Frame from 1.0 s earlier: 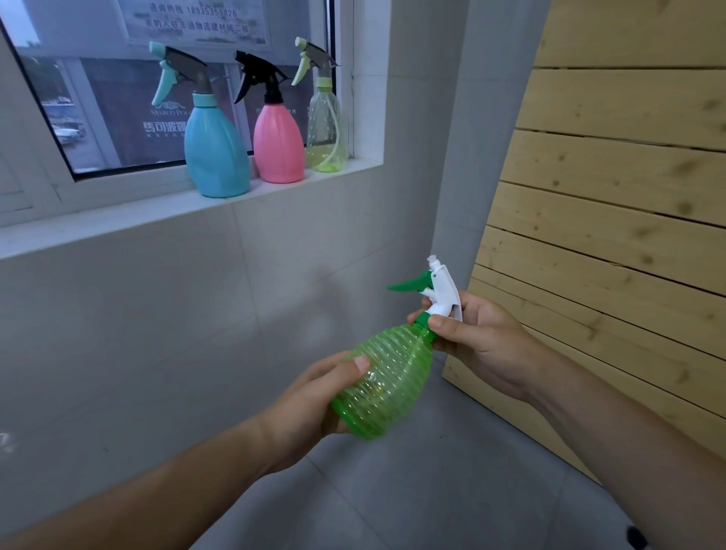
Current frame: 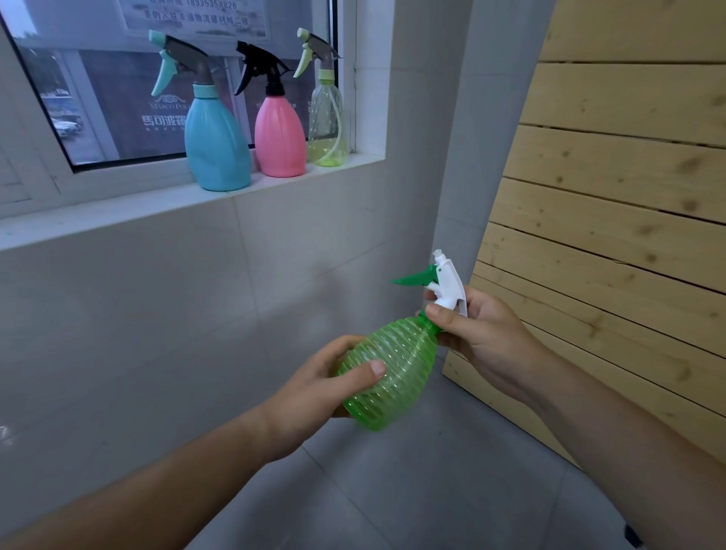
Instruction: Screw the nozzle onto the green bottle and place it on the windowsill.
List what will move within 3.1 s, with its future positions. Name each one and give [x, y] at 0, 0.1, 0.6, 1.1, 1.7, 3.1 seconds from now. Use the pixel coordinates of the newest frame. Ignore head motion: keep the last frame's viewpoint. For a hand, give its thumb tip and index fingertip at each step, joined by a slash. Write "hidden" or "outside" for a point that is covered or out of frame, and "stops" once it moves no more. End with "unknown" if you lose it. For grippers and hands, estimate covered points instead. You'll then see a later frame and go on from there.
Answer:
green ribbed spray bottle with white nozzle: [398, 358] [398, 360] [397, 348] [393, 354] [382, 337] [115, 146]
left hand: [382, 370]/[387, 353] [383, 371]/[389, 353] [377, 357]/[386, 348] [381, 352]/[403, 351] [383, 346]/[380, 332] [109, 166]/[104, 141]
right hand: [425, 304]/[423, 303] [424, 301]/[422, 306] [429, 297]/[414, 293] [419, 299]/[401, 304] [414, 289]/[395, 296] [124, 157]/[138, 145]

